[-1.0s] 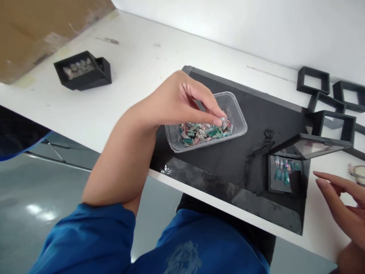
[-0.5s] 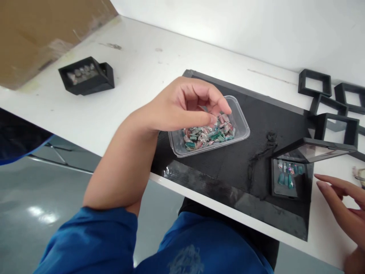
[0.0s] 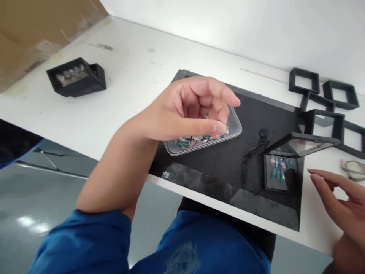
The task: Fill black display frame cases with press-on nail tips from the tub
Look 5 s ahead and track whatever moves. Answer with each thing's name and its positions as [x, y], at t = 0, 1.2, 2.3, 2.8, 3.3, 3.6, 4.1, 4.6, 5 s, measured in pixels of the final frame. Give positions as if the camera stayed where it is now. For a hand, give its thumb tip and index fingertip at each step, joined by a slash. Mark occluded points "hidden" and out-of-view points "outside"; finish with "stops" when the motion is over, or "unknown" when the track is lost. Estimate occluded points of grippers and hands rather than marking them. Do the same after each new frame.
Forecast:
silvery glitter nail tip: [226, 129] [331, 200] [293, 183] [292, 170] [288, 172] [289, 174] stops
left hand: [223, 141]/[232, 114] [337, 215]/[335, 183] [286, 190]/[287, 191] [286, 202]/[292, 205] [284, 205]/[292, 210] [287, 207]/[289, 201] [286, 206]/[285, 199] [288, 210]/[287, 205] [286, 213]/[287, 212]
right hand: [312, 178]/[312, 173] [319, 200]/[323, 209] [300, 184]/[300, 195] [299, 180]/[295, 174] [292, 176]/[288, 174] [298, 182]/[289, 178] [299, 182]/[288, 181] [299, 179]/[292, 179] [298, 171]/[285, 166]

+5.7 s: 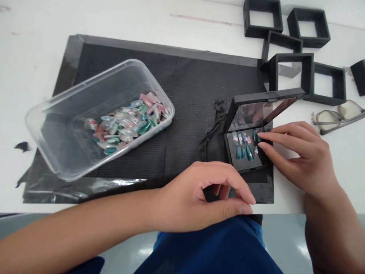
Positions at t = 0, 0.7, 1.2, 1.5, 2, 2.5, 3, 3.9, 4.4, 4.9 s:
teal nail tip: [256, 137] [256, 137] [256, 137] [256, 138] [259, 137] [278, 137] [309, 144] hidden hidden hidden
left hand: [254, 211]/[248, 211] [255, 204]/[242, 201] [252, 202]/[242, 197] [254, 200]/[243, 197] [252, 200]/[241, 199] [252, 198]/[242, 195] outside unknown
right hand: [263, 144]/[258, 138] [263, 141]/[259, 139] [263, 143]/[256, 135] [259, 144]/[255, 137] [263, 143]/[260, 136] [277, 145]/[279, 133] [296, 149]/[305, 132] unknown

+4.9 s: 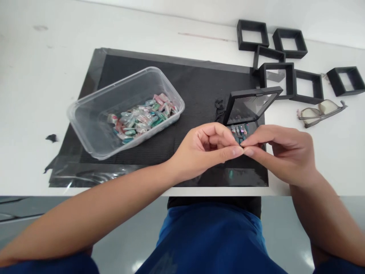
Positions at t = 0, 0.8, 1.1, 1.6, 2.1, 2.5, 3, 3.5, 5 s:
black hinged display case with teal nails: [245, 123] [245, 123] [245, 123] [245, 123] [245, 123] [245, 123] [245, 123] [245, 123] [249, 143]
left hand: [250, 164]/[233, 148] [242, 154]/[225, 148] [242, 157]/[226, 149] [244, 160]/[228, 153] [241, 152]/[233, 141] [243, 157]/[233, 152] [233, 147]/[230, 147] [221, 129]/[223, 120] [242, 172]/[254, 152]
right hand: [243, 151]/[242, 154] [230, 180]/[233, 176] [243, 171]/[239, 175] [257, 137]/[261, 143] [253, 136]/[259, 143] [253, 137]/[261, 144] [257, 138]/[257, 137] [261, 136]/[260, 137] [255, 164]/[260, 162]

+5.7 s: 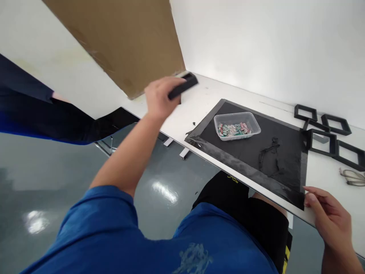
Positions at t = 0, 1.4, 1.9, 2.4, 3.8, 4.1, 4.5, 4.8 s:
black hinged display case with teal nails: [182, 85] hidden [178, 95] stops
empty black hinged display case: [321, 142] [321, 142] [321, 142] [316, 148] [312, 156] [317, 159] [309, 152] [300, 167]
right hand: [303, 195]/[303, 191] [295, 187]/[290, 192] [307, 170]/[307, 168] [309, 160]/[304, 160] [323, 153]/[306, 145] [321, 159]/[308, 149] [302, 167]/[310, 146] [300, 162]/[298, 158]

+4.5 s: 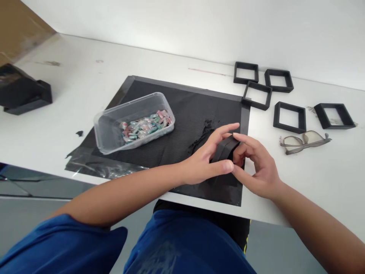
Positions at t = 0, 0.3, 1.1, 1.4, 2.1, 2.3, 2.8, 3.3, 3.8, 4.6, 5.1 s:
empty black hinged display case: [226, 151] [215, 179] [250, 157] [243, 149] [236, 171] [232, 174] [235, 176] [230, 178] [231, 178] [233, 166] [221, 154]
left hand: [228, 169]/[239, 126] [225, 150]/[250, 146] [238, 187]/[250, 130] [236, 173]/[233, 123] [235, 212]/[255, 143] [238, 207]/[250, 151] [240, 202]/[250, 152] [235, 221]/[253, 154] [241, 219]/[249, 156] [227, 197]/[229, 132] [216, 141]/[223, 104]
right hand: [230, 166]/[232, 137] [229, 158]/[226, 153] [227, 155]/[237, 168] [252, 154]/[243, 165] [245, 173]/[246, 181] [235, 182]/[240, 186] [239, 183]/[242, 188] [244, 177]/[240, 182] [239, 179]/[235, 186] [275, 149]/[268, 169] [242, 152]/[232, 142]

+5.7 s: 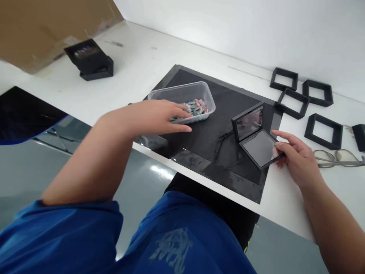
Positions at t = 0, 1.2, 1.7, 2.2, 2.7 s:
empty black hinged display case: [255, 137] [262, 133] [260, 133] [259, 133] [257, 136]
clear plastic tub of nail tips: [182, 104] [211, 146] [213, 139] stops
dark blue-grey nail tip: hidden hidden hidden [225, 129] [243, 137]
left hand: [192, 126]/[189, 120] [206, 140]/[215, 141] [215, 136]/[213, 140] [224, 130]/[220, 134] [259, 159]/[240, 153]
right hand: [274, 143]/[270, 133] [280, 143]/[275, 135] [275, 143]/[270, 136] [271, 145]/[268, 137] [264, 152]/[261, 142]

